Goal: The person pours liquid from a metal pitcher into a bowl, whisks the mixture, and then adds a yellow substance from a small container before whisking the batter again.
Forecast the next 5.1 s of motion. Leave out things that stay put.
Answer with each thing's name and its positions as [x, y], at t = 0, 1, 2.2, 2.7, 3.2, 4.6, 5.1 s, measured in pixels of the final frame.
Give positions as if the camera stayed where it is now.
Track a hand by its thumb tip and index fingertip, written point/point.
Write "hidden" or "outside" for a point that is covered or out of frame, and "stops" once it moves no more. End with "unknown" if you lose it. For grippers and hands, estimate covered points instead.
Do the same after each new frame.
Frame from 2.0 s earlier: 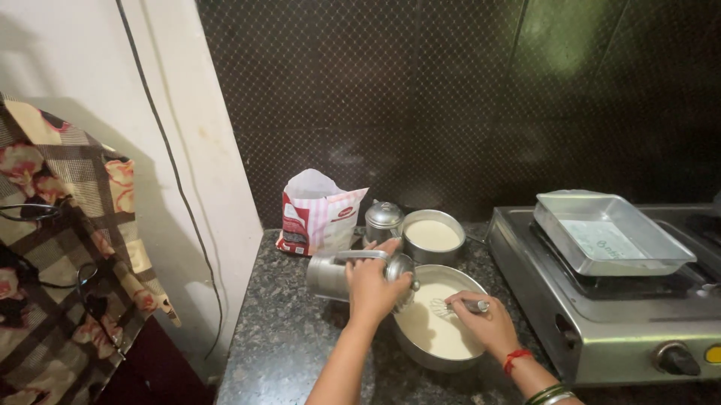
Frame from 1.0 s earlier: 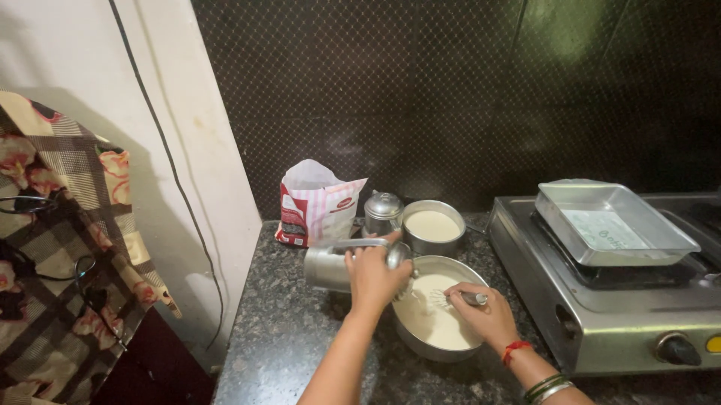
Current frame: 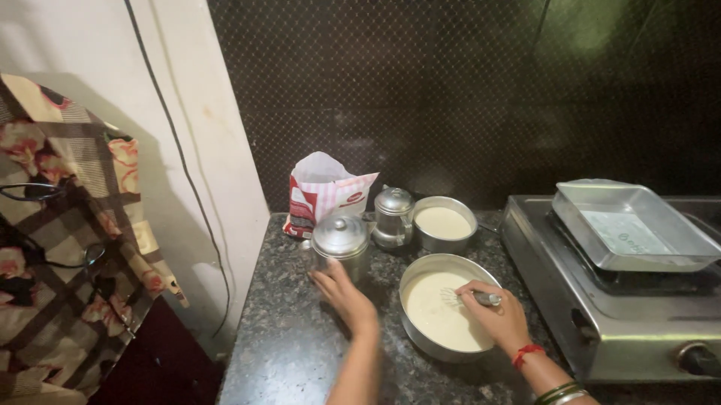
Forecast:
steel wire whisk: [470, 297] [477, 305] [461, 267] [499, 288] [455, 314] [470, 282] [472, 283]
left hand: [334, 265]/[315, 270] [406, 275]/[408, 266] stops
right hand: [465, 295]/[460, 294] [465, 309]/[463, 319] [447, 268]/[449, 269] [492, 282]/[491, 292] [446, 308]/[443, 320] [465, 283]/[472, 289] [463, 278]/[460, 276]

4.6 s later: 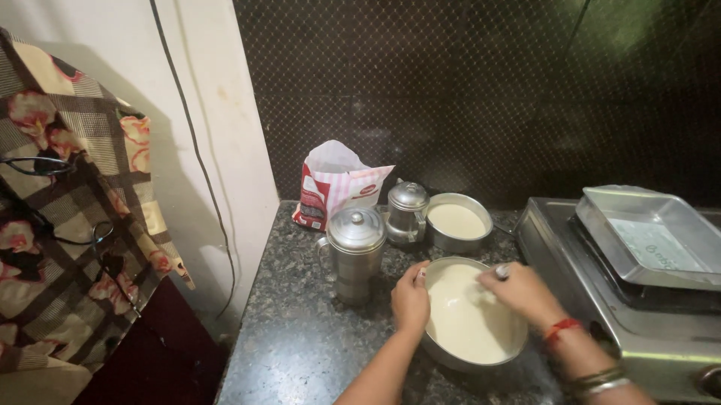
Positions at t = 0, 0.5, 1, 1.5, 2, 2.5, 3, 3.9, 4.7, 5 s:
steel wire whisk: [487, 283] [489, 284] [500, 282] [525, 298] [506, 289] [490, 296] [510, 274] [476, 291] [483, 265] [486, 304]
right hand: [481, 284]/[488, 291] [480, 278]/[477, 277] [495, 276]/[493, 276] [519, 292]/[520, 301] [500, 284]/[500, 290] [489, 287]/[480, 292] [539, 259]/[512, 268] [467, 283]/[460, 286] [479, 260]/[481, 268] [478, 306]/[473, 320]

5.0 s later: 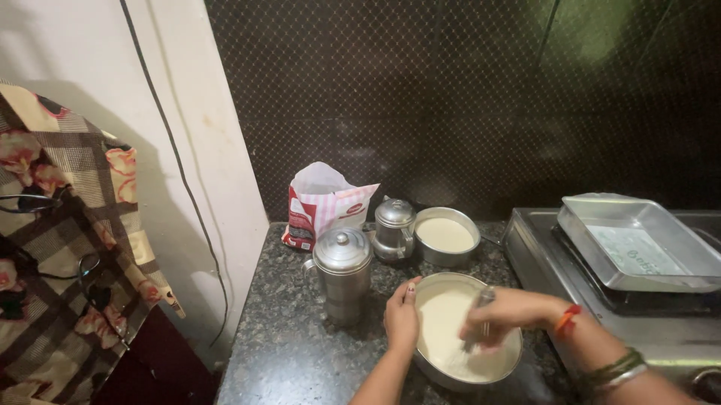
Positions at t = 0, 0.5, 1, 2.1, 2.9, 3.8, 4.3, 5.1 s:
steel wire whisk: [477, 318] [457, 317] [463, 284] [496, 343] [506, 311] [468, 295] [487, 291] [485, 331]
right hand: [468, 321]/[465, 335] [446, 318]/[441, 325] [456, 278]/[453, 281] [490, 334]/[492, 345] [498, 304]/[501, 314] [463, 287]/[457, 294] [482, 281]/[479, 289] [496, 308]/[501, 289]

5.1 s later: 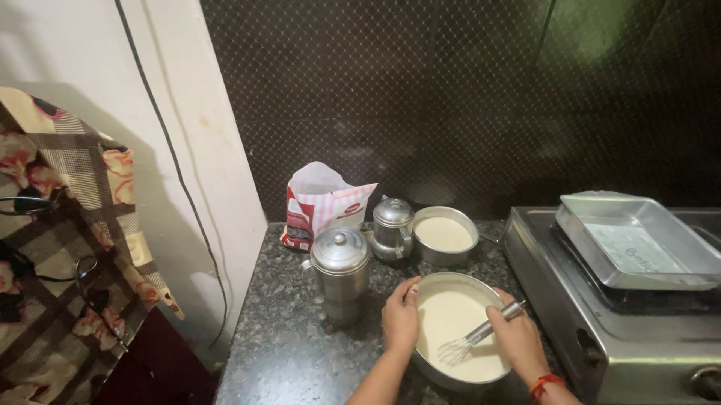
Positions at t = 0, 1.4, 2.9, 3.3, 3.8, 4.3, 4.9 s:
steel wire whisk: [481, 332] [483, 334] [487, 306] [484, 331] [496, 328] [501, 320] [488, 337]
right hand: [492, 309]/[497, 289] [495, 310]/[502, 295] [495, 305]/[479, 312] [493, 311]/[482, 321] [503, 313]/[494, 316] [514, 307]/[502, 308] [492, 322]/[484, 326]

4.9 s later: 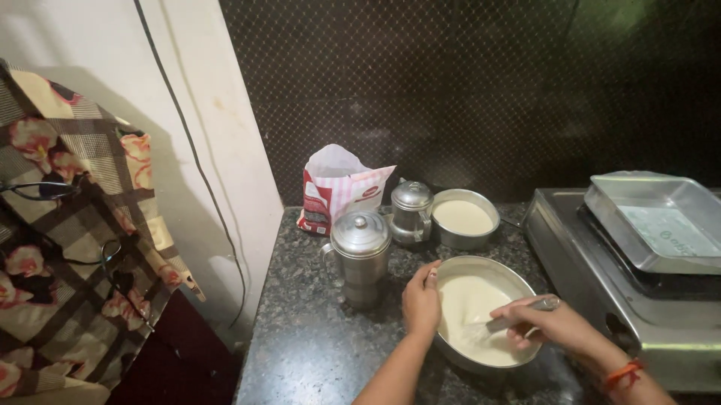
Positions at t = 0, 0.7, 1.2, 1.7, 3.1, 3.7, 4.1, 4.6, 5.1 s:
steel wire whisk: [508, 320] [507, 287] [518, 290] [518, 291] [491, 280] [488, 303] [485, 300] [492, 314] [503, 319]
right hand: [513, 305]/[504, 309] [515, 278]/[505, 275] [527, 280]/[511, 282] [529, 286]/[506, 291] [486, 275]/[481, 274] [479, 299]/[467, 307] [480, 290]/[466, 300] [488, 302]/[477, 313] [491, 313]/[491, 328]

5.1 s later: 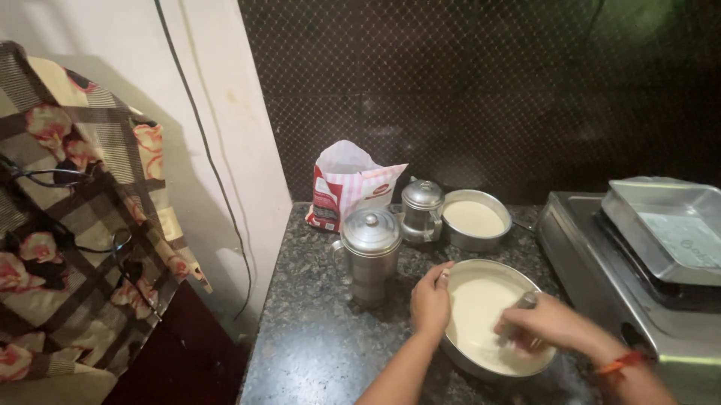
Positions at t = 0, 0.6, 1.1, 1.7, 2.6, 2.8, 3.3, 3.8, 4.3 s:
steel wire whisk: [513, 322] [535, 299] [532, 292] [499, 282] [551, 249] [558, 245] [500, 316] [545, 259] [552, 260]
right hand: [500, 315]/[500, 330] [529, 290]/[541, 303] [527, 283]/[528, 293] [497, 272]/[491, 280] [579, 228]/[548, 242] [585, 226]/[552, 239] [504, 304]/[487, 314] [571, 246]/[540, 252] [585, 238]/[553, 248]

